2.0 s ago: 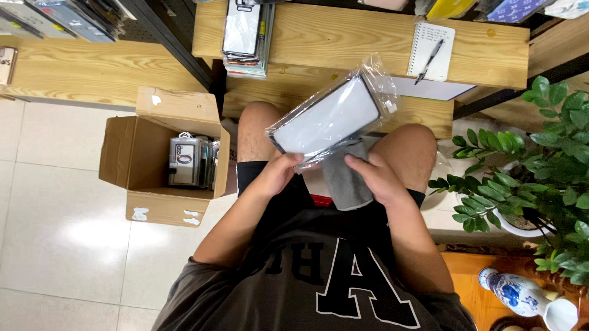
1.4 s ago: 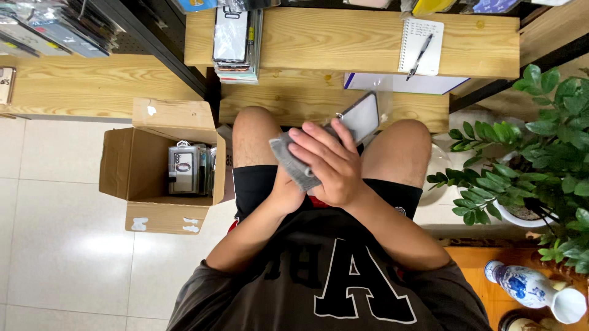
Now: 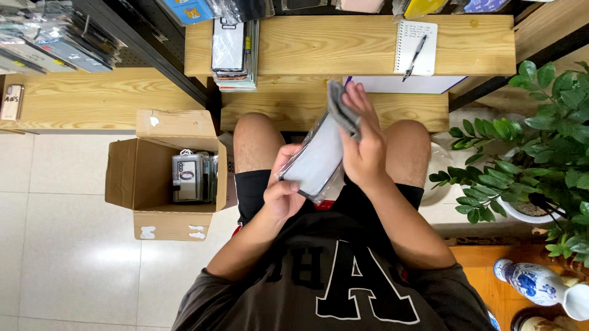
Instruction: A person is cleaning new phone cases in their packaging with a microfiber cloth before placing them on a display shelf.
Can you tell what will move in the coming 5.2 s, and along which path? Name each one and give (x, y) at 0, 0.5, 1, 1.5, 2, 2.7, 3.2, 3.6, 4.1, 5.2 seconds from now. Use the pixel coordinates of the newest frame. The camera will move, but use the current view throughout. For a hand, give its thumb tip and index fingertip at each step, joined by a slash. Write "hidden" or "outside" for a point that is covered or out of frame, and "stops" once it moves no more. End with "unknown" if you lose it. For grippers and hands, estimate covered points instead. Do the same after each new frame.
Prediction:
black phone case in plastic sleeve: (318, 154) (315, 172) (303, 147) (316, 170) (322, 180) (307, 156) (307, 165) (292, 134) (305, 168) (287, 113)
gray microfiber cloth: (341, 110) (316, 143) (299, 191) (324, 125) (311, 139) (343, 142) (310, 137) (297, 194) (306, 125) (329, 166)
left hand: (296, 187)/(298, 148) (296, 151)/(305, 125) (281, 133)/(288, 100) (310, 168)/(308, 129) (313, 175)/(321, 147) (282, 134)/(315, 130) (290, 134)/(322, 133) (262, 117)/(306, 101) (273, 135)/(307, 129) (267, 127)/(290, 77)
right hand: (340, 121)/(343, 97) (327, 145)/(318, 131) (307, 190)/(291, 177) (333, 129)/(328, 110) (312, 143)/(305, 126) (352, 124)/(348, 125) (299, 147)/(290, 131) (300, 190)/(288, 178) (291, 145)/(286, 125) (326, 164)/(323, 155)

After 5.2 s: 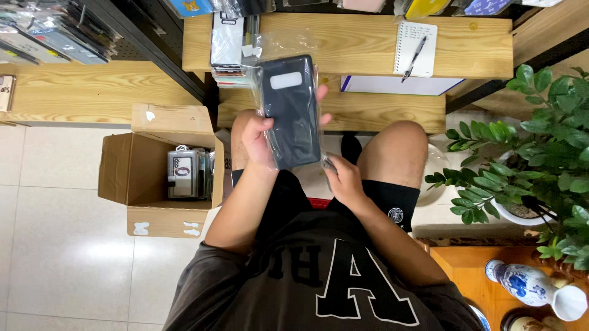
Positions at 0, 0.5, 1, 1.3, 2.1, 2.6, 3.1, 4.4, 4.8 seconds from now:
black phone case in plastic sleeve: (291, 112) (309, 139) (317, 114) (327, 102) (341, 54) stops
gray microfiber cloth: (329, 165) (332, 174) (327, 168) (323, 169) (303, 166) (307, 170) (308, 167) (411, 129) (379, 159)
clear dark-rimmed phone case with white insert in plastic sleeve: (226, 39) (226, 39) (226, 39) (226, 39) (226, 39) (226, 39) (226, 39) (395, 100) (354, 129)
left hand: (270, 126)/(294, 76) (277, 152)/(313, 102) (292, 93)/(322, 86) (313, 79)/(328, 81) (344, 94)/(347, 69) (333, 84)/(344, 63) (307, 65)/(298, 39) (374, 158)/(348, 100) (346, 134)/(345, 120)
right hand: (326, 164)/(323, 155) (330, 169)/(328, 161) (322, 162)/(323, 161) (322, 161)/(321, 161) (309, 163)/(306, 165) (311, 166)/(309, 167) (312, 163)/(309, 162) (405, 112)/(402, 116) (372, 130)/(375, 133)

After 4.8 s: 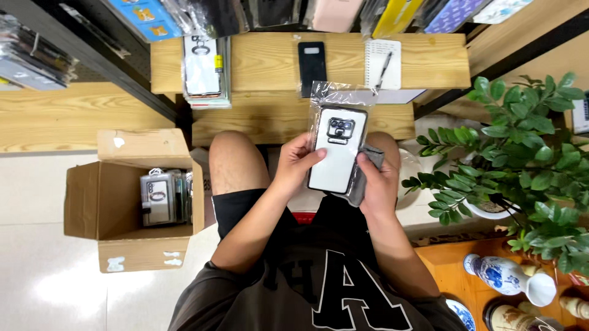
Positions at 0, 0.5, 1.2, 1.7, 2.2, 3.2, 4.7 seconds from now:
gray microfiber cloth: (362, 177) (361, 155) (295, 183) (291, 206) (292, 169) (346, 145) (305, 135)
clear dark-rimmed phone case with white insert in plastic sleeve: (336, 149) (308, 141) (294, 151) (273, 147) (300, 187) (306, 176) (290, 162)
left hand: (328, 153)/(325, 139) (302, 146)/(300, 126) (253, 177)/(279, 136) (267, 163)/(244, 112) (308, 189)/(305, 146) (297, 190)/(290, 144) (270, 149)/(272, 134)
right hand: (353, 150)/(356, 152) (373, 142)/(368, 142) (290, 206)/(272, 189) (298, 211)/(289, 201) (290, 189)/(280, 172) (344, 138)/(342, 133) (306, 148)/(307, 129)

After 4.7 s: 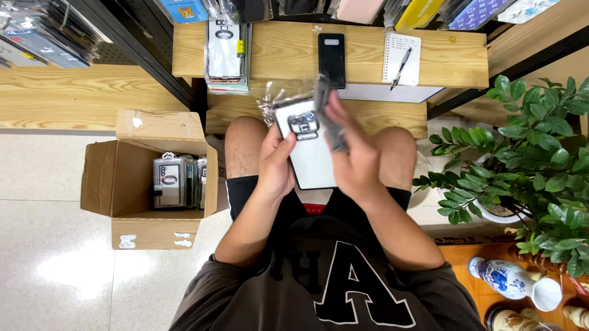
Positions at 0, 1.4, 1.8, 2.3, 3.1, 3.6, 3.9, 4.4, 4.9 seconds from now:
gray microfiber cloth: (329, 115) (355, 118) (355, 138) (365, 121) (348, 133) (387, 124) (351, 137) (332, 150) (323, 172)
clear dark-rimmed phone case with white insert in plastic sleeve: (308, 145) (294, 132) (298, 125) (307, 136) (292, 126) (330, 131) (317, 170) (310, 158) (279, 138)
left hand: (291, 130)/(293, 116) (278, 127)/(274, 115) (303, 143)/(291, 128) (321, 140)/(307, 124) (305, 136)/(294, 120) (287, 125)/(286, 102) (320, 152)/(315, 138) (302, 133)/(289, 134) (261, 114)/(252, 119)
right hand: (329, 128)/(331, 109) (364, 117)/(363, 105) (357, 131)/(353, 131) (358, 131)/(370, 112) (341, 141)/(351, 126) (375, 126)/(383, 116) (346, 139)/(349, 143) (327, 157)/(331, 142) (320, 176)/(322, 167)

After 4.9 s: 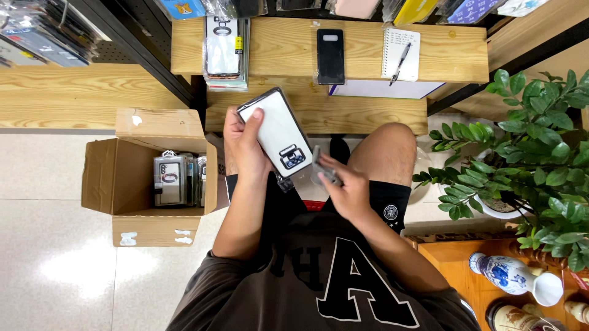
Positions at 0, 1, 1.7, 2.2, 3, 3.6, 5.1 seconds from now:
gray microfiber cloth: (322, 167) (325, 171) (356, 150) (331, 154) (311, 158) (361, 107) (306, 169)
clear dark-rimmed phone case with white insert in plastic sleeve: (277, 133) (268, 130) (316, 148) (347, 118) (322, 118) (320, 127) (298, 116)
left hand: (259, 109)/(250, 114) (241, 107)/(237, 112) (323, 155)/(313, 141) (303, 139)/(315, 119) (290, 137)/(302, 105) (295, 140)/(302, 101) (280, 124)/(274, 91)
right hand: (319, 172)/(321, 163) (317, 169)/(316, 159) (354, 153)/(356, 142) (325, 172)/(325, 158) (298, 188)/(293, 156) (360, 121)/(365, 88) (291, 194)/(290, 169)

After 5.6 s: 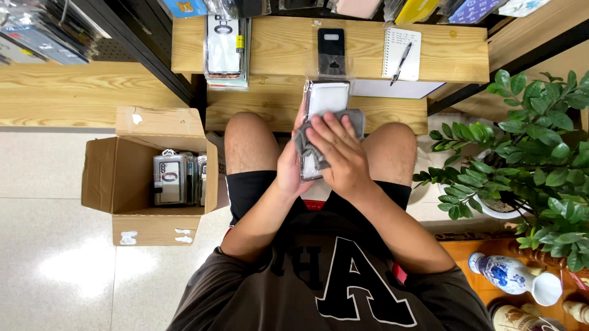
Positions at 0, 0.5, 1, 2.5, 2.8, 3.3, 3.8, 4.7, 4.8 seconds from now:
gray microfiber cloth: (324, 134) (343, 108) (345, 107) (312, 142) (321, 133) (321, 137) (350, 154) (349, 143) (361, 136)
clear dark-rimmed phone case with white insert in plastic sleeve: (324, 124) (328, 149) (327, 147) (316, 180) (316, 176) (320, 181) (325, 171) (306, 145) (305, 144)
left hand: (297, 134)/(302, 106) (319, 167)/(315, 112) (316, 167)/(314, 113) (319, 156)/(324, 122) (319, 160)/(323, 134) (327, 168)/(336, 149) (320, 163)/(318, 112) (283, 131)/(310, 116) (281, 125)/(316, 100)
right hand: (316, 146)/(307, 130) (343, 113)/(333, 95) (345, 116)/(339, 99) (308, 164)/(302, 137) (315, 155)/(309, 131) (312, 165)/(302, 141) (342, 152)/(335, 138) (358, 141)/(353, 142) (370, 135)/(368, 127)

